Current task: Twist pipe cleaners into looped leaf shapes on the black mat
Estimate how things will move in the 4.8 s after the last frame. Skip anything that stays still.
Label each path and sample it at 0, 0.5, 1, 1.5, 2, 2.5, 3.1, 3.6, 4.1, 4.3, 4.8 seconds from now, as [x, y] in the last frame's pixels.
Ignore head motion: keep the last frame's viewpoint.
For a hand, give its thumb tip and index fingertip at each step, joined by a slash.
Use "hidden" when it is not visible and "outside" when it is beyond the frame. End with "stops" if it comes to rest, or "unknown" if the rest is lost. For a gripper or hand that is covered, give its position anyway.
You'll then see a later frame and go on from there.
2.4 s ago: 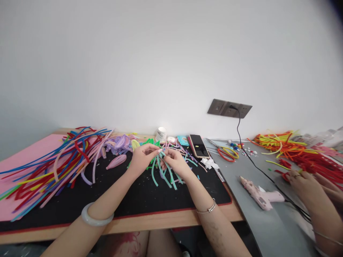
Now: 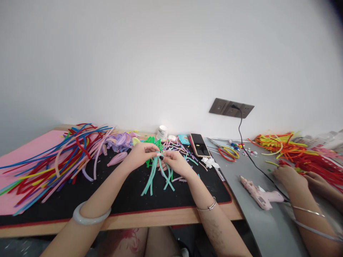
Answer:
mint green pipe cleaner bundle: [158, 165] [158, 166] [161, 170] [160, 166] [160, 160] [160, 158] [157, 156] [157, 159] stops
left hand: [160, 154]/[160, 154] [159, 154]/[157, 157] [159, 152]/[157, 155] [157, 151]/[155, 153] [157, 146]/[157, 149] [164, 151]/[166, 156] [160, 149]/[158, 158] [161, 153]/[158, 160] [160, 152]/[156, 162] [160, 150]/[159, 158] [160, 152]/[159, 158]
right hand: [160, 158]/[161, 162] [158, 158]/[161, 164] [156, 160]/[155, 164] [156, 164]/[154, 169] [158, 163]/[156, 169] [157, 164]/[157, 166] [157, 166]/[157, 170] [157, 168]/[155, 170] [157, 165]/[153, 168] [157, 164]/[152, 167] [159, 169]/[154, 169]

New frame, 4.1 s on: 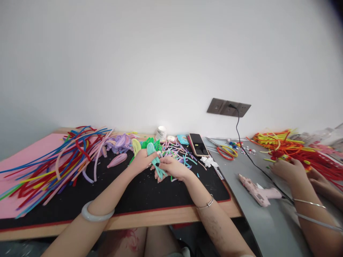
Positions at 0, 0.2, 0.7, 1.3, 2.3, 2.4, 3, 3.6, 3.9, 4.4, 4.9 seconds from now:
right hand: [156, 165]/[153, 169] [156, 164]/[152, 167] [158, 169]/[153, 170] [157, 170]/[152, 170] [159, 177]/[150, 172] [159, 176]/[151, 171] [157, 164]/[152, 169] [156, 172]/[154, 176] [155, 174]/[152, 174] stops

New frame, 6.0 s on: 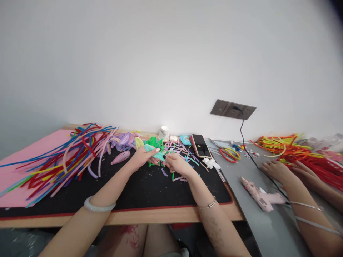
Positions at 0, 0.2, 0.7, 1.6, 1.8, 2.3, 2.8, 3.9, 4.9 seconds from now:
mint green pipe cleaner bundle: [155, 153] [157, 154] [161, 158] [144, 176] [142, 177] [143, 174] [146, 171] [152, 174] [152, 166]
left hand: [161, 150]/[158, 156] [160, 151]/[158, 152] [153, 155]/[154, 154] [162, 169]/[157, 176] [163, 168]/[156, 176] [163, 162]/[159, 170] [162, 155]/[155, 163] [167, 154]/[163, 163] [168, 152]/[165, 162]
right hand: [164, 158]/[166, 165] [168, 158]/[168, 166] [171, 158]/[171, 165] [165, 165]/[164, 172] [167, 165]/[168, 173] [168, 164]/[167, 170] [165, 158]/[160, 159] [167, 147]/[168, 157] [166, 146]/[168, 158]

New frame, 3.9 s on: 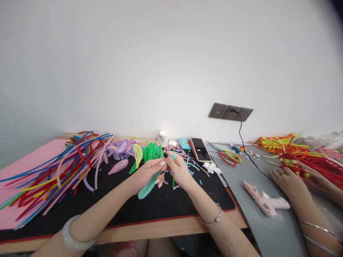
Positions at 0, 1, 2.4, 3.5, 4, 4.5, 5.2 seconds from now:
mint green pipe cleaner bundle: [151, 184] [151, 176] [152, 175] [152, 172] [152, 171] [150, 172] [152, 174]
red and yellow handled scissors: [226, 156] [226, 156] [226, 156] [220, 153] [201, 153] [180, 176] [180, 177]
left hand: [165, 162]/[162, 172] [167, 160]/[164, 170] [165, 159]/[165, 166] [163, 158]/[165, 161] [162, 157]/[161, 159] [161, 157]/[160, 157] [165, 161]/[164, 163]
right hand: [165, 155]/[167, 165] [165, 154]/[167, 166] [175, 151]/[174, 160] [220, 154]/[224, 156] [198, 152]/[199, 161] [174, 176]/[180, 181] [174, 177]/[184, 183]

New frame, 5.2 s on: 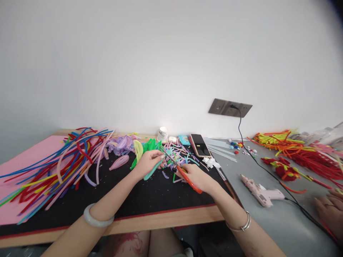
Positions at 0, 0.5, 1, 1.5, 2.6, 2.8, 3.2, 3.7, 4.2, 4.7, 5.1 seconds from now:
mint green pipe cleaner bundle: [153, 169] [155, 168] [160, 157] [160, 156] [160, 161] [169, 162] [166, 161] [167, 159] [168, 159] [170, 166] [169, 170]
red and yellow handled scissors: [182, 171] [186, 174] [192, 174] [196, 174] [186, 162] [193, 160] stops
left hand: [166, 156]/[165, 158] [170, 161]/[168, 165] [171, 160]/[170, 161] [172, 158]/[171, 159] [164, 149]/[161, 151] [164, 153]/[160, 153] [163, 162]/[161, 166] [165, 159]/[161, 168] [168, 161]/[165, 169] [172, 169]/[168, 177] [173, 169]/[166, 180]
right hand: [176, 172]/[185, 177] [177, 174]/[189, 182] [182, 168]/[192, 182] [184, 164]/[186, 180] [183, 159]/[187, 159] [177, 153]/[177, 156] [170, 159]/[170, 162] [172, 154]/[173, 158] [169, 157]/[171, 160] [168, 162]/[168, 167] [169, 162]/[174, 170]

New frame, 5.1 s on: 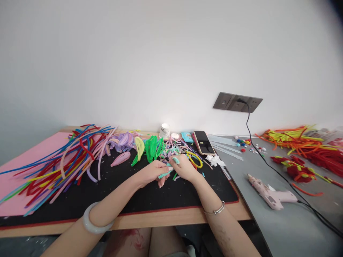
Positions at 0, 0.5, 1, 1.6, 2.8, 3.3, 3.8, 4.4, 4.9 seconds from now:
mint green pipe cleaner bundle: [170, 168] [171, 166] [169, 166] [148, 141] stops
left hand: [173, 167]/[166, 178] [173, 172]/[166, 182] [170, 172]/[163, 180] [151, 146]/[151, 152] unknown
right hand: [169, 159]/[175, 168] [173, 155]/[178, 165] [175, 153]/[181, 163] [184, 147]/[184, 159] stops

